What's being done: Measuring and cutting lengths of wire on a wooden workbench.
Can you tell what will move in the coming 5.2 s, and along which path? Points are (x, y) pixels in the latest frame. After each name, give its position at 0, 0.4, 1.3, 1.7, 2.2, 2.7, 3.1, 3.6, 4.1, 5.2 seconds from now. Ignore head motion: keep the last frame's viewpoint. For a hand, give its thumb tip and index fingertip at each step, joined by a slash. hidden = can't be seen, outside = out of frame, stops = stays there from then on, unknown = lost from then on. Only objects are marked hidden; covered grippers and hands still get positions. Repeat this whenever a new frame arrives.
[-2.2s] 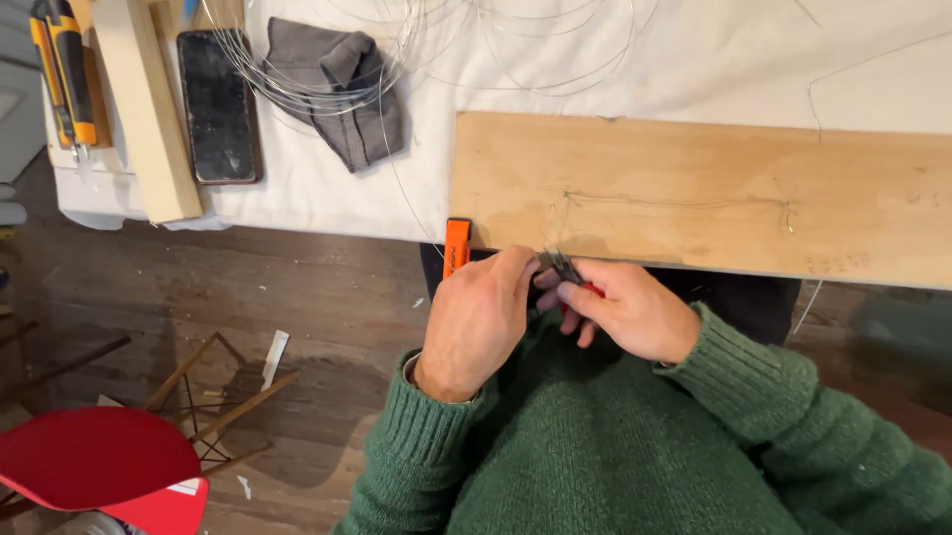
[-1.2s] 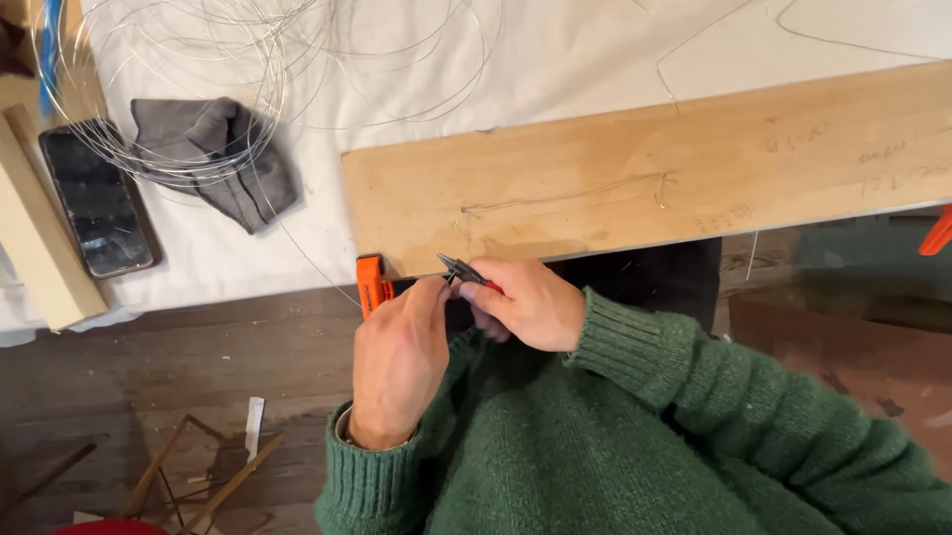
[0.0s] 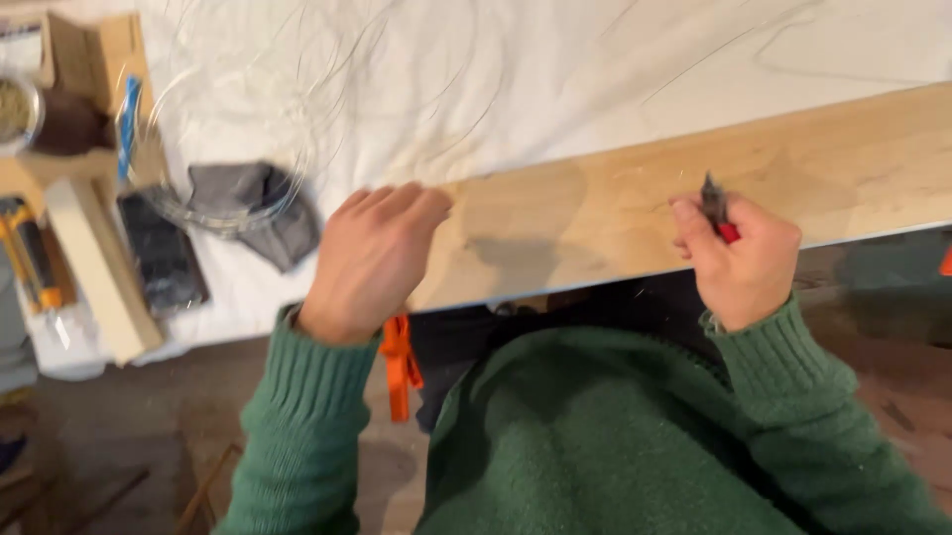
red-handled cutting pliers: (720, 215) outside (843, 102) (849, 107) stops
coil of silver wire: (238, 141) (221, 109) (242, 70) (264, 57) (271, 41) (203, 79) (182, 107) (225, 167) (213, 168) (224, 170)
bent length of wire: (595, 201) (738, 21) (733, 63) stops
left hand: (431, 220)/(438, 210) (429, 268)/(438, 247) (163, 79)/(167, 70) outside/(189, 1) outside (493, 62)/(483, 37) (345, 20)/outside (414, 177)/(441, 167) (541, 286)/(511, 201) (458, 293)/(462, 275)
right hand: (682, 197)/(685, 198) (874, 34)/(868, 37) (823, 101)/(848, 73) (682, 3)/outside outside outside (626, 53)/(634, 51) (734, 9)/(736, 20) (606, 214)/(610, 199) (697, 225)/(700, 223)

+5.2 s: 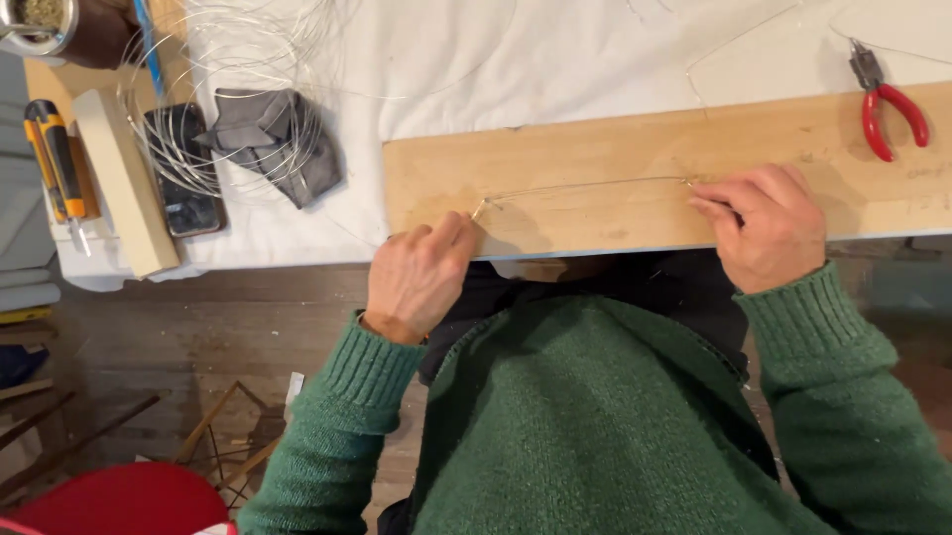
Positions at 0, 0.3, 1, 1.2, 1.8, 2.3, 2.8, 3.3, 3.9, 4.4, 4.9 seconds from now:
red-handled cutting pliers: (879, 95) (879, 95) (879, 95) (879, 95) (901, 99) (869, 88) (623, 409) (588, 267) (567, 259) (691, 265) (654, 244)
coil of silver wire: (231, 97) (233, 98) (262, 85) (254, 70) (257, 76) (233, 104) (221, 88) (209, 92) (192, 92) (209, 81) (253, 48)
bent length of wire: hidden hidden hidden hidden hidden hidden hidden (685, 128) (672, 168) (653, 449) (526, 377)
left hand: (453, 248)/(459, 230) (473, 254)/(469, 251) (527, 259)/(481, 240) (523, 258)/(482, 249) (490, 229)/(474, 235) (495, 226)/(493, 219) (508, 255)/(517, 239) (508, 272)/(522, 247) (510, 272)/(520, 252) (512, 278)/(521, 261) (536, 280)/(550, 258)
right hand: (703, 201)/(706, 198) (693, 198)/(715, 199) (668, 194)/(696, 221) (664, 204)/(694, 231) (873, 159)/(908, 139) (858, 113)/(885, 123) (637, 439)/(620, 413) (573, 274)/(553, 252) (544, 270)/(536, 244) (614, 262)/(620, 221) (565, 297)/(563, 282)

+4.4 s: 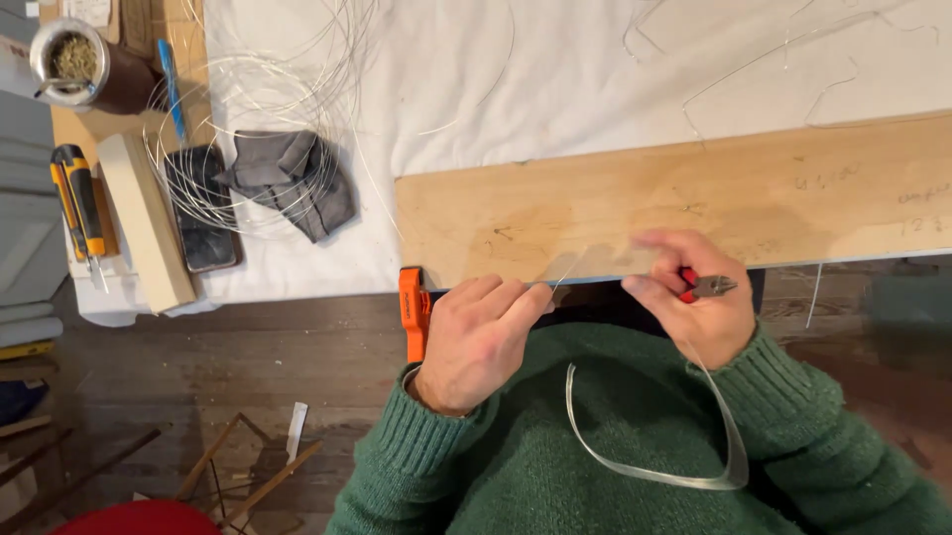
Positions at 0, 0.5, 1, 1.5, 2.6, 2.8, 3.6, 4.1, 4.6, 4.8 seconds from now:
red-handled cutting pliers: (699, 285) (695, 264) (690, 240) (793, 42) (497, 161) (477, 176) (582, 229) (605, 332) (607, 365) (605, 338)
coil of silver wire: (253, 134) (294, 102) (333, 97) (315, 124) (250, 128) (241, 130) (248, 133) (276, 114) (264, 153) (275, 161)
bent length of wire: (684, 479) (561, 406) (628, 250) (860, 85) hidden hidden (769, 93) stops
left hand: (533, 307)/(542, 291) (556, 308)/(569, 287) (579, 293)/(598, 271) (461, 255)/(480, 224) (412, 282)/(402, 219) (432, 190)/(433, 151) (413, 305)/(442, 247) (505, 156)/(528, 119) (524, 246)/(528, 175) (564, 317)/(570, 264)
right hand: (629, 288)/(634, 248) (586, 325)/(584, 311) (624, 257)/(626, 244) (773, 42)/(758, 35) (505, 138)/(515, 135) (497, 144)/(503, 143) (580, 191)/(568, 199) (595, 289)/(580, 291) (605, 318)/(587, 301) (610, 283)/(618, 272)

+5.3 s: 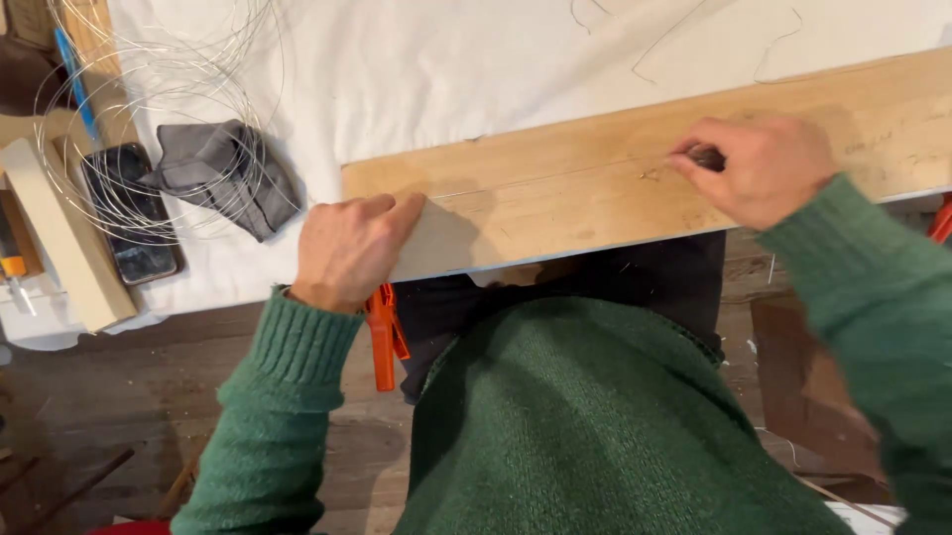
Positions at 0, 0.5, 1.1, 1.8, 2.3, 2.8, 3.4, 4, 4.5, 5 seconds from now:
red-handled cutting pliers: (705, 156) (720, 230) (690, 213) (679, 208) (672, 204) (667, 196) (764, 299) (604, 281) (487, 268) (469, 259)
coil of silver wire: (156, 134) (200, 109) (185, 119) (181, 116) (188, 123) (166, 112) (164, 147) (151, 162) (123, 172) (112, 192)
left hand: (399, 219)/(413, 196) (442, 266)/(449, 232) (441, 282)/(444, 263) (457, 295)/(458, 273) (522, 290)/(511, 288) (520, 252)/(518, 262) (473, 283)/(469, 280) (469, 297)/(468, 291) stops
right hand: (680, 162)/(685, 151) (697, 232)/(693, 214) (670, 204)/(673, 195) (650, 217)/(659, 215) (633, 200)/(643, 207) (635, 193)/(651, 197) (758, 247)/(749, 234) (838, 325)/(797, 329) (501, 282)/(512, 293) (491, 272)/(515, 280)

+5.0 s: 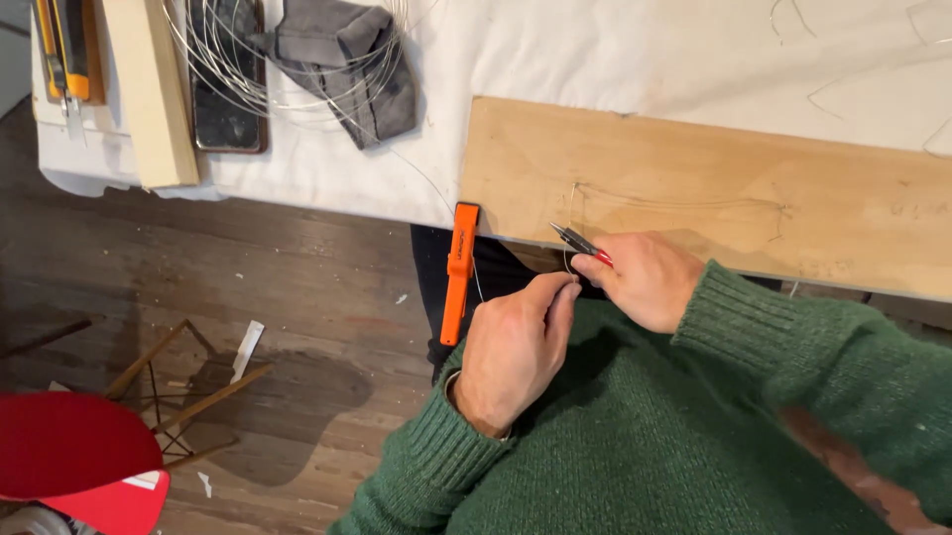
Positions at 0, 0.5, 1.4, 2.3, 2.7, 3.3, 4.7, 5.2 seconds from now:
red-handled cutting pliers: (586, 247) (671, 262) outside (800, 289) (885, 250) outside stops
coil of silver wire: (290, 52) (288, 22) outside outside outside outside outside outside
bent length of wire: (677, 205) (696, 190) (918, 81) (914, 417) (890, 62) hidden hidden hidden
left hand: (575, 292)/(570, 284) (512, 199)/(529, 192) (729, 117)/(748, 111) (703, 305)/(733, 304) (658, 257)/(663, 245) (693, 264)/(703, 252) (531, 149)/(555, 142) (524, 156)/(520, 158)
right hand: (580, 265)/(597, 280) (649, 283)/(658, 265) outside (747, 309)/(729, 302) outside (702, 275)/(716, 251) (726, 172)/(736, 155) (851, 218)/(859, 226)

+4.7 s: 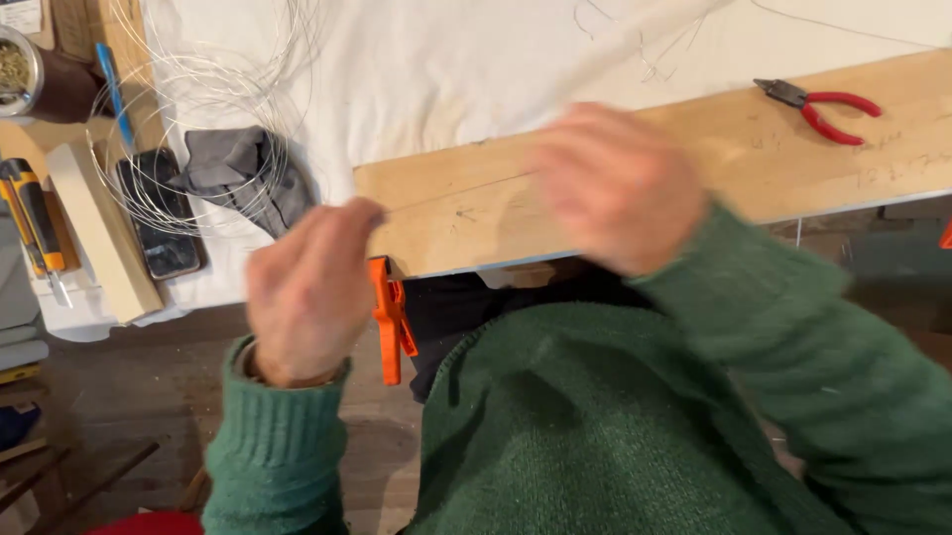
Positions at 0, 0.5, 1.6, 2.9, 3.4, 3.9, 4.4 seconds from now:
red-handled cutting pliers: (812, 104) (812, 104) (812, 104) (740, 223) (506, 284) (496, 286) (512, 279)
coil of silver wire: (193, 141) (185, 150) (193, 158) (166, 179) (165, 194) (160, 196) (160, 188)
left hand: (361, 224)/(374, 213) (398, 216)/(397, 218) (474, 264)/(470, 265) (468, 238)/(457, 227) (491, 268)/(470, 259) (503, 280)/(469, 251) (505, 285)/(469, 234)
right hand: (546, 181)/(545, 165) (705, 172)/(714, 176) (654, 206)/(667, 204) (699, 269)/(685, 275) (518, 292)/(509, 265) (519, 289)/(512, 262) (531, 284)/(533, 267)

